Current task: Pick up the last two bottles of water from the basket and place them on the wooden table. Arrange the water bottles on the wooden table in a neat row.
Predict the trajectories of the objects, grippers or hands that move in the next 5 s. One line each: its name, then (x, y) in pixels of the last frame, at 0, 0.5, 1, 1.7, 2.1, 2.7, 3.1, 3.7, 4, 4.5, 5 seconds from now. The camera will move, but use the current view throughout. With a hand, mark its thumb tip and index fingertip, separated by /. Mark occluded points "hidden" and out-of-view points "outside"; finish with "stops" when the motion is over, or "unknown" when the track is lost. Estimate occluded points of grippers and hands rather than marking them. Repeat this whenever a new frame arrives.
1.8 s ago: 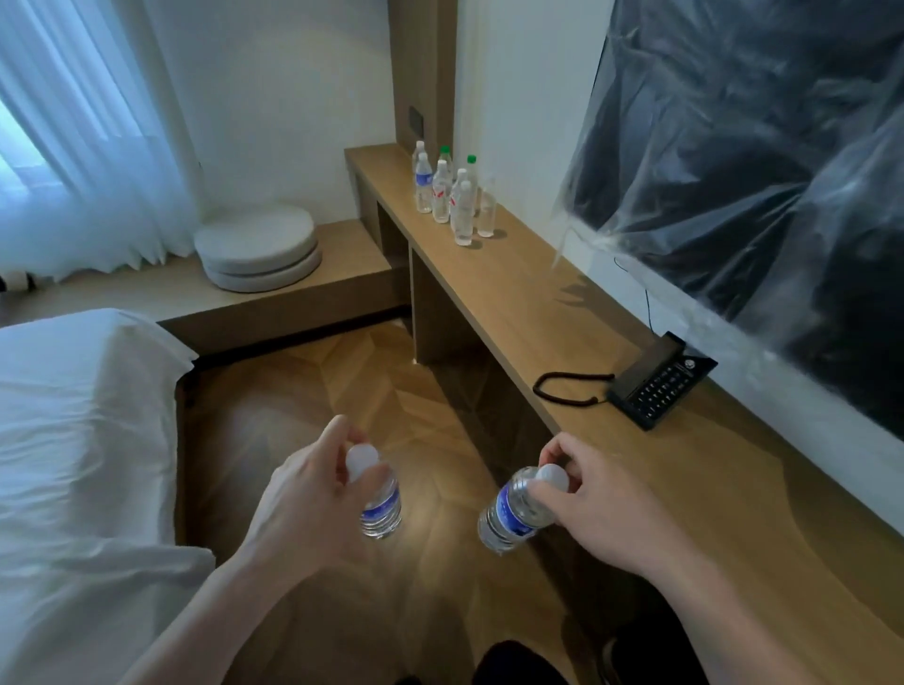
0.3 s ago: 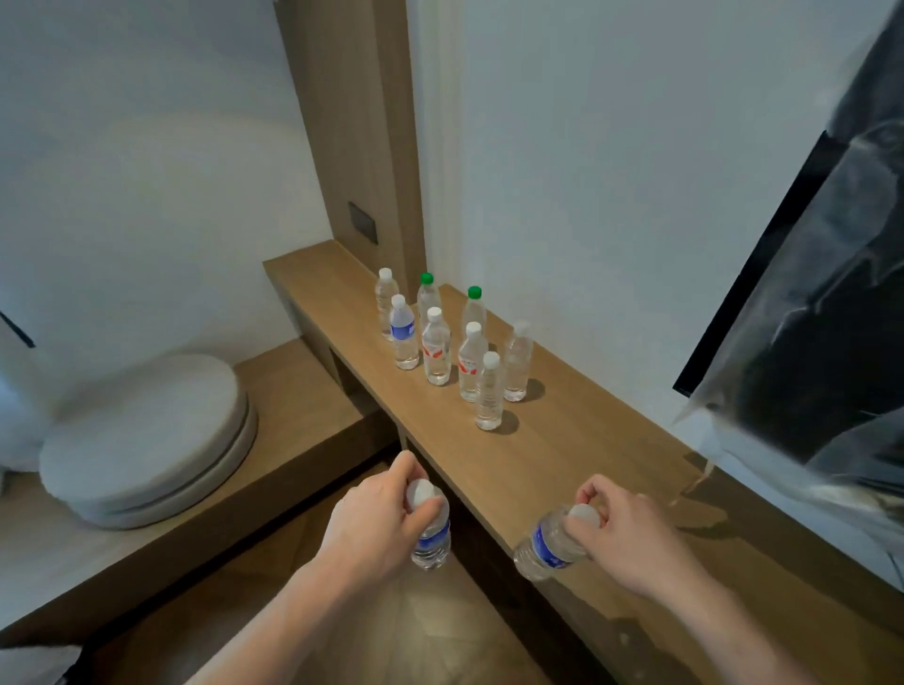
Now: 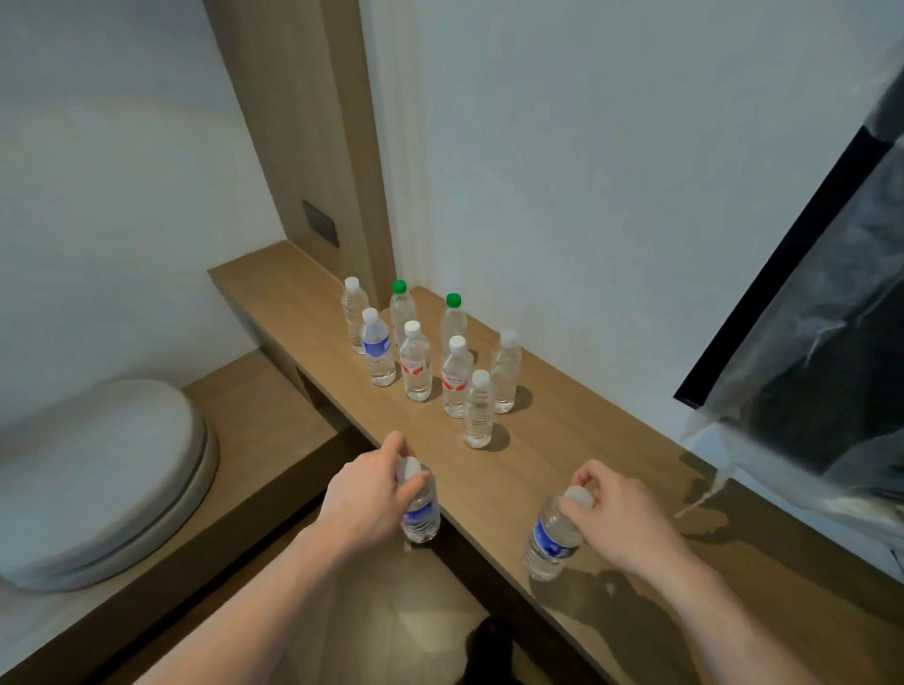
blue-label water bottle: (418, 504) (428, 424) (430, 410) (430, 410) (430, 410) hidden hidden hidden hidden hidden hidden
blue-label water bottle: (555, 535) (533, 431) (529, 417) (535, 417) (535, 417) hidden hidden hidden hidden hidden hidden
left hand: (430, 468)/(414, 454) (437, 389)/(425, 380) (442, 372)/(432, 363) (429, 390)/(448, 369) (572, 574)/(626, 553) unknown
right hand: (557, 497)/(573, 497) (540, 399)/(549, 400) (529, 378)/(539, 381) (506, 433)/(543, 416) outside unknown

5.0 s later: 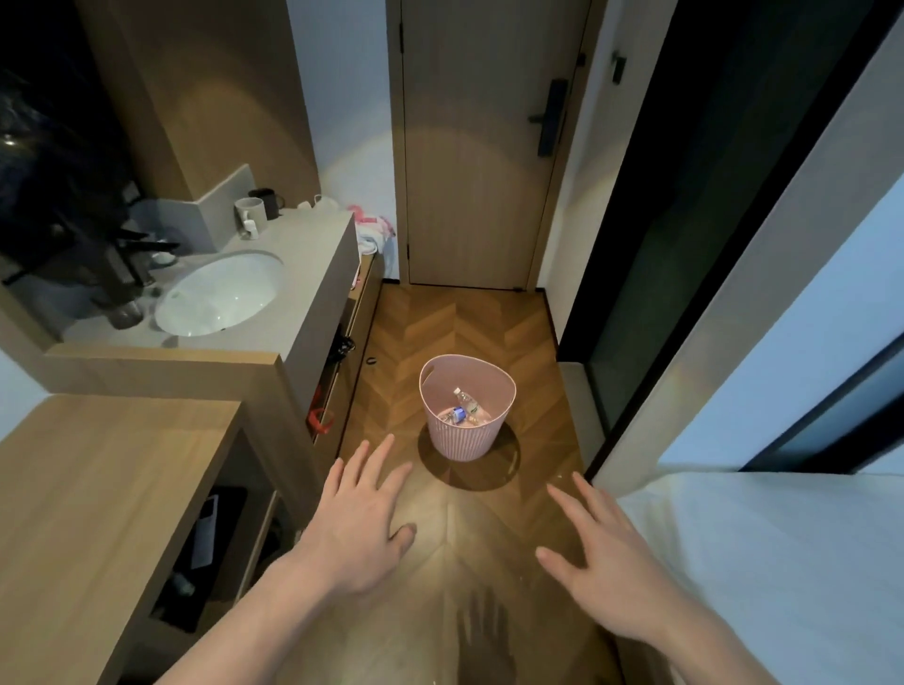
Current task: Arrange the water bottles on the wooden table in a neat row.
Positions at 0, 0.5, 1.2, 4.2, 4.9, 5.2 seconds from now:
blue-label water bottle: (453, 415) (453, 415) (453, 415) (442, 321) (421, 295) (398, 352)
water bottle with green-and-white cap: (470, 404) (470, 404) (470, 404) (475, 312) (452, 278) (415, 315)
left hand: (423, 510)/(418, 445) (487, 383)/(478, 346) (480, 319)/(471, 301) (453, 317)/(444, 312) (434, 285)/(408, 275) (415, 336)/(381, 329)
right hand: (533, 539)/(548, 473) (557, 394)/(565, 364) (530, 309)/(529, 293) (468, 305)/(472, 304) (456, 274)/(443, 265) (419, 308)/(403, 298)

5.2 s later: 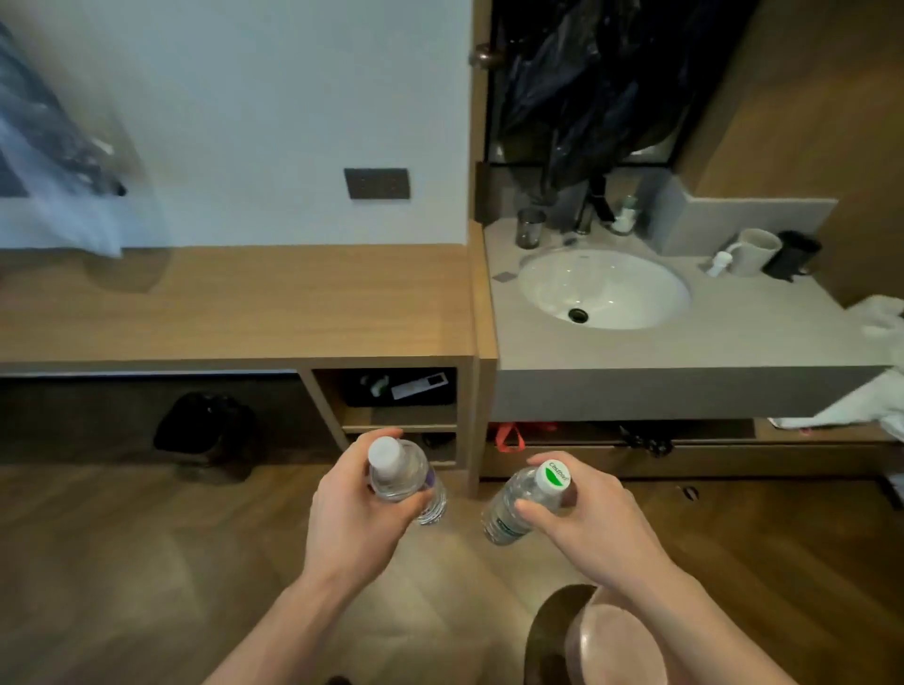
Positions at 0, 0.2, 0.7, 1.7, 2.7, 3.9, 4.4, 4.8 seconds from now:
blue-label water bottle: (408, 480) (218, 485) outside outside outside outside outside outside
water bottle with green-and-white cap: (523, 503) (351, 476) (23, 432) outside outside outside outside outside
left hand: (432, 502)/(406, 441) (252, 496)/(210, 442) outside outside outside outside outside outside
right hand: (511, 504)/(524, 470) (336, 475)/(349, 443) outside/(20, 389) outside outside outside outside outside

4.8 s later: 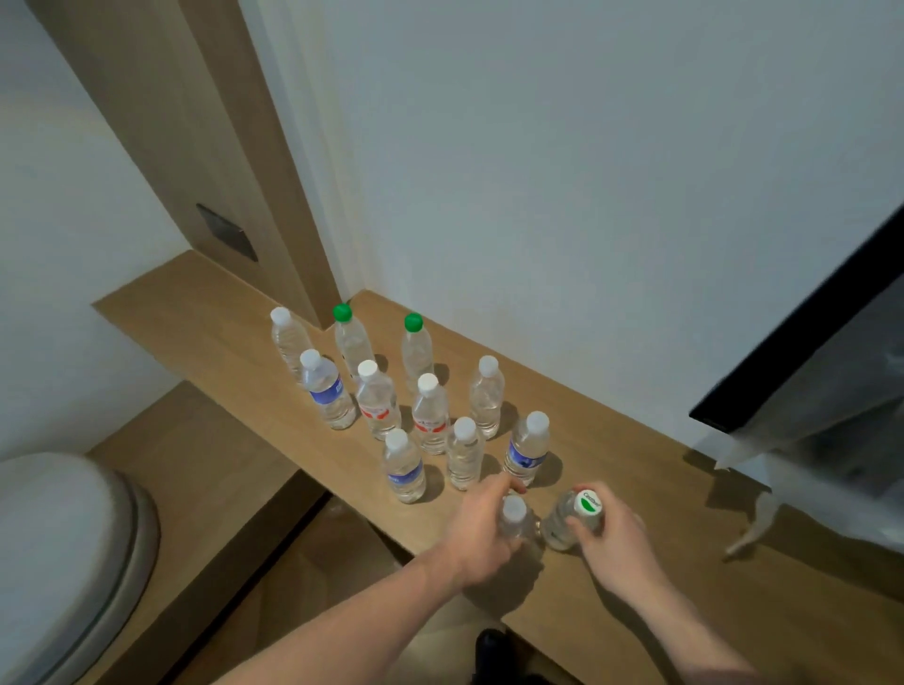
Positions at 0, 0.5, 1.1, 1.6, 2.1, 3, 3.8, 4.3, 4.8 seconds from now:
blue-label water bottle: (514, 523) (492, 518) stops
water bottle with green-and-white cap: (571, 520) (558, 501) stops
green-capped water bottle: (352, 339) (352, 339) (352, 339) (359, 318) (360, 281) (377, 275) stops
green-capped water bottle: (417, 350) (417, 350) (417, 350) (409, 349) (398, 309) (396, 281) stops
left hand: (526, 539)/(523, 488) (392, 442)/(405, 419) (328, 318)/(355, 302) (368, 290)/(352, 283) (369, 254)/(359, 245) (384, 245)/(375, 243) (285, 308)/(300, 298) (360, 385)/(378, 376) (397, 452)/(416, 432)
right hand: (565, 520)/(570, 493) (507, 470)/(501, 433) (417, 325)/(418, 300) (405, 328)/(413, 319) (395, 279)/(415, 279) (393, 253)/(407, 260) (339, 357)/(349, 345) (450, 457)/(454, 433) (494, 506)/(512, 487)

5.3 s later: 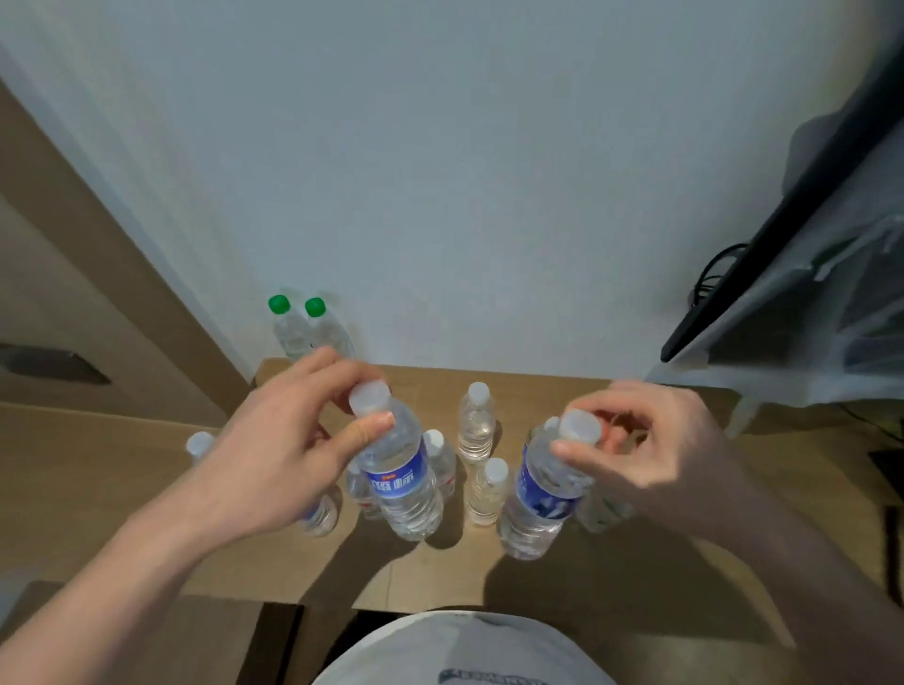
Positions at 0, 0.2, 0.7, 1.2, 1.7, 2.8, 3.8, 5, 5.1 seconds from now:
blue-label water bottle: (397, 466) (371, 368) (370, 329) (374, 351) (365, 352) stops
blue-label water bottle: (548, 486) (505, 393) (426, 321) (404, 339) (390, 348) stops
red-label water bottle: (362, 490) (362, 490) (362, 490) (362, 490) (362, 490) (362, 490) (366, 470) (439, 356) (437, 354)
red-label water bottle: (439, 462) (439, 462) (439, 462) (439, 462) (439, 462) (439, 462) (435, 462) (506, 349) (507, 351)
left hand: (391, 408)/(389, 398) (350, 297)/(355, 284) (360, 290)/(364, 275) (358, 319)/(371, 303) (347, 320)/(357, 301) (253, 443)/(260, 418) (372, 440)/(358, 431) (448, 333)/(442, 319) (444, 331)/(440, 318)
right hand: (557, 446)/(566, 438) (515, 341)/(525, 338) (420, 285)/(431, 276) (404, 316)/(409, 316) (383, 320)/(394, 306) (451, 489)/(443, 456) (432, 434)/(439, 428) (512, 315)/(515, 318) (511, 318)/(514, 321)

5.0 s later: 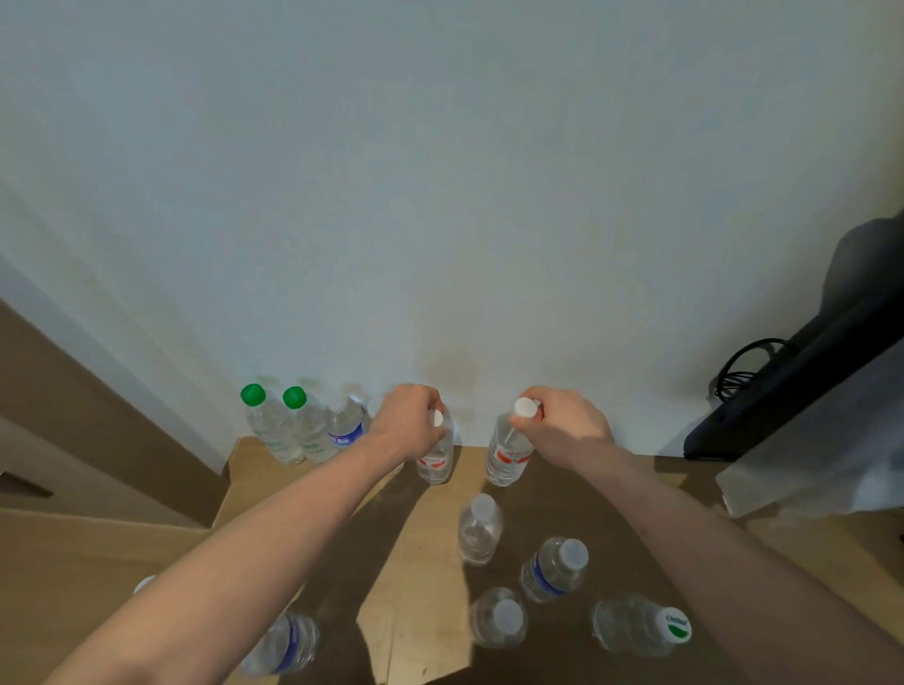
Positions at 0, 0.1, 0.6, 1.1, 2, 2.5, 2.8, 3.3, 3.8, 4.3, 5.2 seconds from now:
blue-label water bottle: (552, 569) (552, 569) (552, 569) (552, 569) (552, 569) (552, 569) (552, 571) (560, 554) (545, 485) (389, 527) (360, 522)
red-label water bottle: (511, 443) (512, 443) (481, 433) (464, 434) stops
blue-label water bottle: (282, 644) (282, 644) (282, 644) (282, 644) (282, 644) (282, 644) (291, 633) (299, 610) (268, 513) (235, 490) (270, 469)
left hand: (446, 428)/(439, 410) (441, 423)/(436, 406) (441, 409)/(432, 394) (439, 408)/(430, 385) (146, 661)/(165, 618) (224, 660)/(231, 612) (280, 640)/(267, 622) (272, 611)/(266, 603) (230, 511)/(226, 494) (187, 470)/(188, 451) (220, 450)/(247, 430)
right hand: (519, 413)/(522, 413) (517, 413)/(519, 414) (479, 404)/(485, 405) (463, 411)/(469, 407) (405, 624)/(381, 587) (369, 654)/(366, 608) (539, 586)/(553, 545) (553, 548)/(568, 534) (517, 490)/(517, 458) (323, 520)/(313, 497) (313, 514)/(313, 493)

